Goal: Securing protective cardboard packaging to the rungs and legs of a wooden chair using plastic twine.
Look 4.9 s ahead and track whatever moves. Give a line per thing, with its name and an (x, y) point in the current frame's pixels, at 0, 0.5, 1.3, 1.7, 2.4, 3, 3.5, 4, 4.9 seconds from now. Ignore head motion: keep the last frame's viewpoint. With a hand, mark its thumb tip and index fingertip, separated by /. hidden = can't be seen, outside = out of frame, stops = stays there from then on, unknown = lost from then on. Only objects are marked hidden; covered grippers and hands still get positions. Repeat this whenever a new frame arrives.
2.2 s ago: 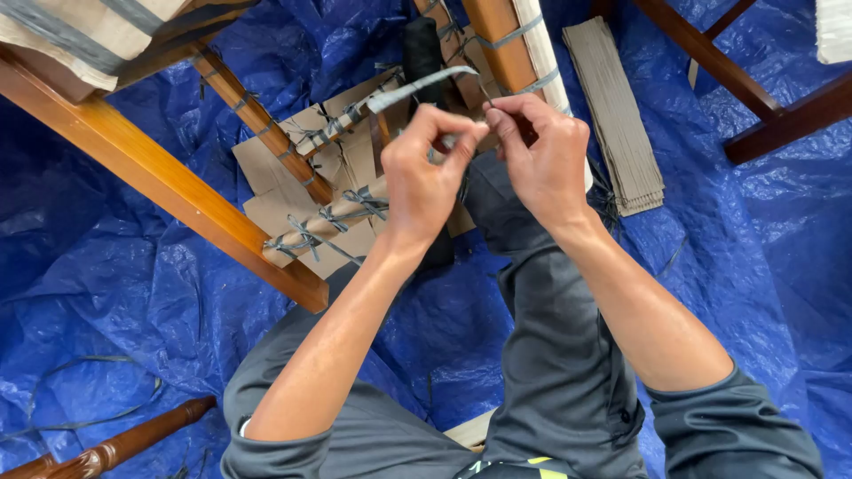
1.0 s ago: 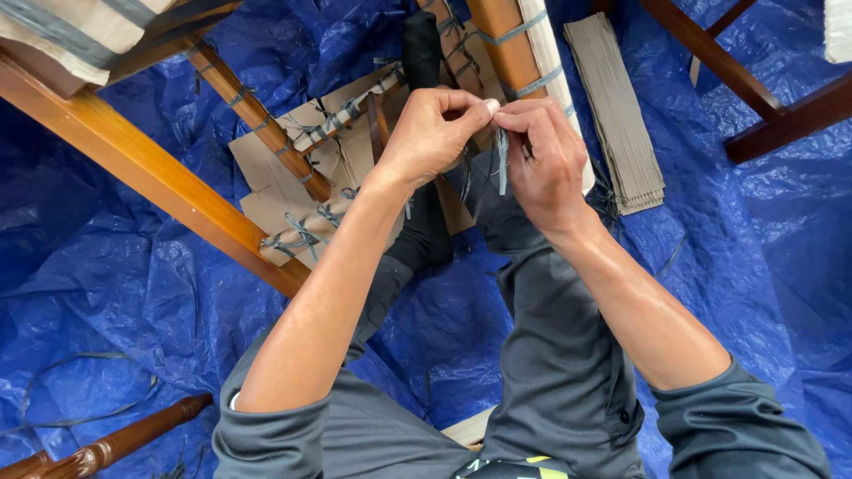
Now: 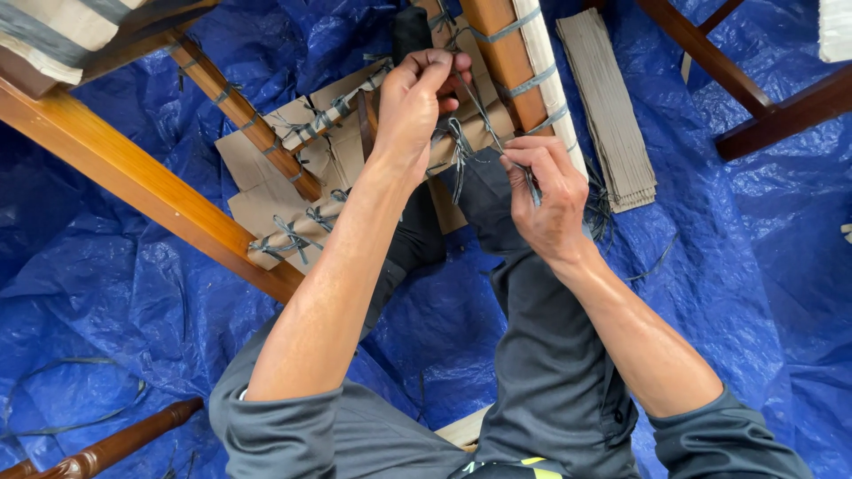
grey plastic twine piece: (489, 126) (483, 122) (508, 98) (509, 97) (501, 107) (501, 120) (496, 115) (489, 110) (495, 132)
left hand: (448, 57)/(457, 60) (418, 69)/(412, 55) (493, 112)/(483, 95) (484, 110)/(493, 85) (486, 122)/(483, 109) (493, 115)/(488, 109) (491, 130)/(478, 121) (483, 130)/(476, 119) (457, 122)/(451, 106)
right hand: (508, 156)/(511, 153) (508, 160)/(513, 158) (486, 114)/(488, 128) (502, 107)/(500, 117) (505, 102)/(509, 102) (497, 125)/(502, 117) (506, 120)/(508, 118) (503, 121)/(502, 111) (535, 194)/(547, 192)

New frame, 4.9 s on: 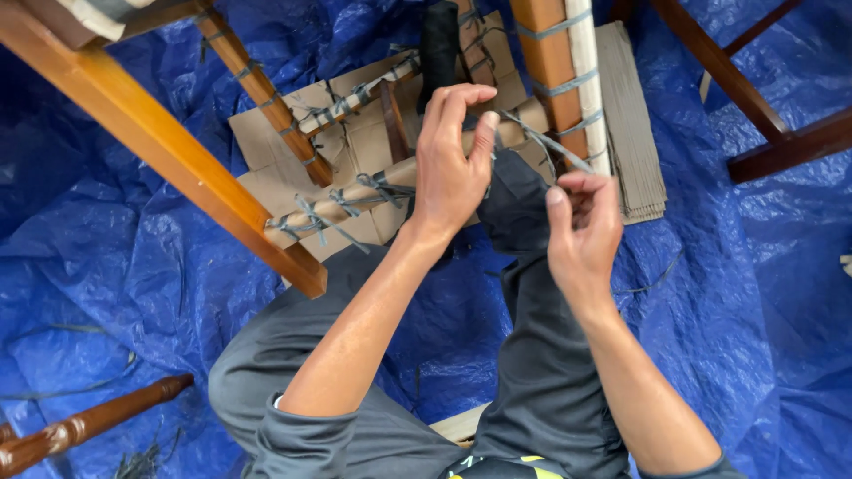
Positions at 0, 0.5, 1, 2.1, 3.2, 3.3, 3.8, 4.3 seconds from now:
grey plastic twine piece: (522, 126) (476, 120) stops
long cardboard strip: (630, 120) (630, 120) (630, 120) (623, 120) (616, 111) (615, 115) (701, 255) (240, 416)
left hand: (491, 112)/(487, 95) (394, 326)/(392, 317) (432, 344)/(431, 332) (434, 341)/(434, 334) (438, 339)/(439, 332) (440, 337)/(440, 331) (457, 323)/(458, 316) (286, 403)/(352, 371)
right hand: (555, 189)/(568, 188) (427, 346)/(429, 337) (420, 336)/(422, 327) (638, 205)/(672, 196) (633, 197)/(639, 190) (633, 205)/(640, 197) (709, 321)/(723, 318) unknown

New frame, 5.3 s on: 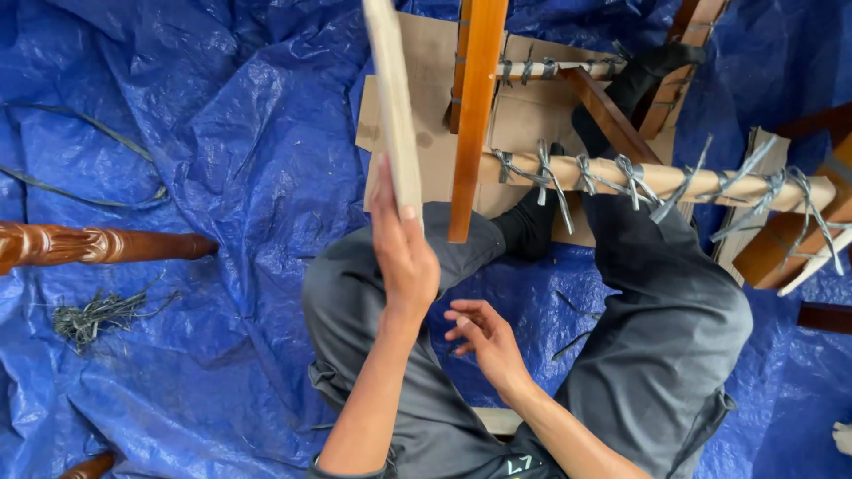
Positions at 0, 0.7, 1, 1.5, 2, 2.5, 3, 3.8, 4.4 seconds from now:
long cardboard strip: (395, 106) (492, 98) (485, 86) (491, 71) (498, 61) (496, 68) (494, 70) (494, 64) (504, 64)
left hand: (408, 204)/(388, 163) (506, 159)/(471, 100) (480, 117)/(464, 59) (485, 119)/(465, 69) (512, 130)/(468, 75) (506, 142)/(465, 91) (498, 147)/(471, 105) (503, 146)/(477, 103) (526, 15)/outside
right hand: (462, 319)/(454, 304) (470, 326)/(461, 323) (474, 322)/(466, 319) (485, 316)/(476, 313) (488, 313)/(479, 309) (489, 312)/(480, 309) (486, 303)/(478, 300) (480, 231)/(480, 238) (480, 235)/(477, 242)

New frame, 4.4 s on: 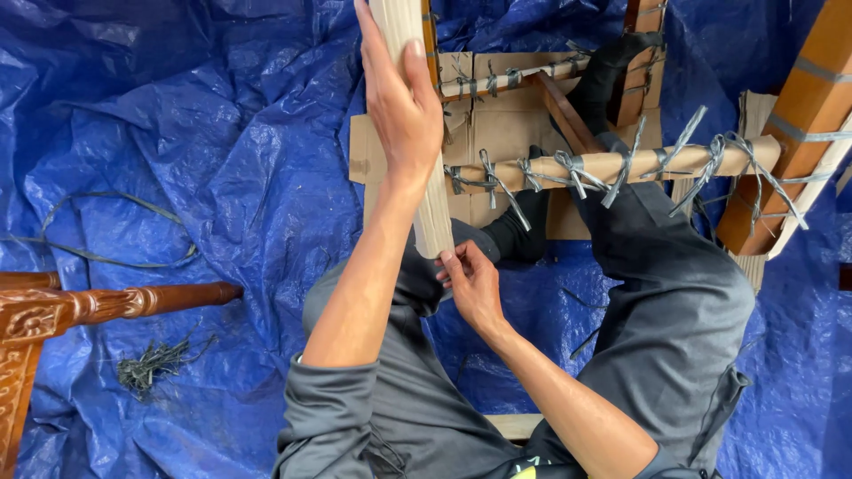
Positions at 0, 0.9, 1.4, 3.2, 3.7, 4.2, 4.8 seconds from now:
long cardboard strip: (419, 93) (344, 151) (347, 139) hidden (370, 105) (357, 109) (352, 121)
left hand: (414, 51)/(363, 8) (325, 61)/(321, 79) (324, 44)/(335, 43) unknown
right hand: (446, 252)/(446, 259) (728, 315)/(723, 313) (681, 280)/(700, 263) (577, 279)/(575, 278) (638, 261)/(639, 265) (711, 263)/(701, 252) (712, 298)/(711, 303)

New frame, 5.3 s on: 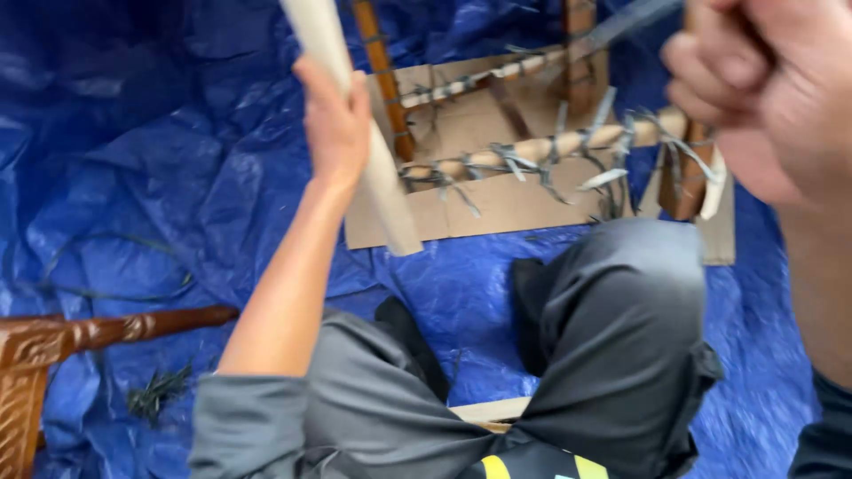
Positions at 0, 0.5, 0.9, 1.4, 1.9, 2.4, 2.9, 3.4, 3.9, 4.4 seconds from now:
grey plastic twine piece: (639, 19) (472, 66) (391, 152) (386, 159) (386, 161) (385, 163) (385, 165) (393, 170) (393, 163) (361, 183)
left hand: (356, 78)/(292, 55) (350, 81)/(301, 54) (351, 83)/(302, 56) (351, 87)/(306, 59) (347, 144)/(377, 157) (352, 161)/(353, 167) (348, 170)/(352, 168) (353, 173)/(353, 171) (381, 179)/(354, 176) (376, 182)/(350, 174)
right hand: outside/(725, 42) outside/(477, 8) (404, 148)/(403, 147) (370, 170)/(379, 167) (370, 174)/(376, 165) (372, 178)/(410, 154) (378, 161)/(395, 165) (394, 180)/(413, 179) (407, 170)/(422, 174) (364, 192)/(370, 185)

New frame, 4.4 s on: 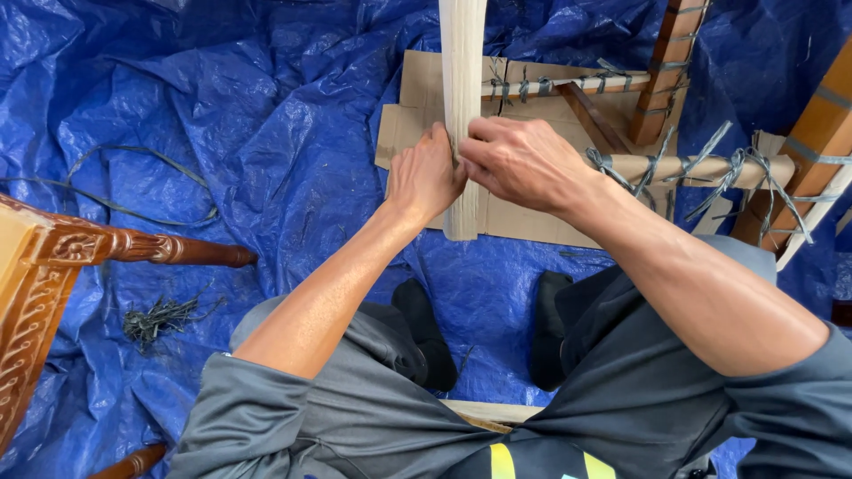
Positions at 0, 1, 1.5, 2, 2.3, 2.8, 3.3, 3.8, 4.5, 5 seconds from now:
grey plastic twine piece: (457, 157) (448, 143) (442, 121) (448, 130) (450, 118) (456, 146) (451, 141) (455, 138) (449, 133) (449, 145)
left hand: (464, 160)/(438, 144) (466, 159)/(438, 138) (455, 157)/(430, 151) (447, 108)/(436, 122) (409, 100)/(434, 111) (443, 133)/(442, 155) (430, 128)/(434, 143) (434, 139)/(433, 150) (444, 125)/(443, 128) (449, 150)/(449, 140)
right hand: (469, 168)/(475, 162) (451, 149)/(460, 147) (455, 133)/(455, 119) (451, 146)/(448, 140) (452, 139)/(455, 144) (457, 154)/(459, 140) (470, 156)/(470, 148) (466, 133)/(471, 134) (453, 136)/(455, 136) (454, 145)/(460, 142)

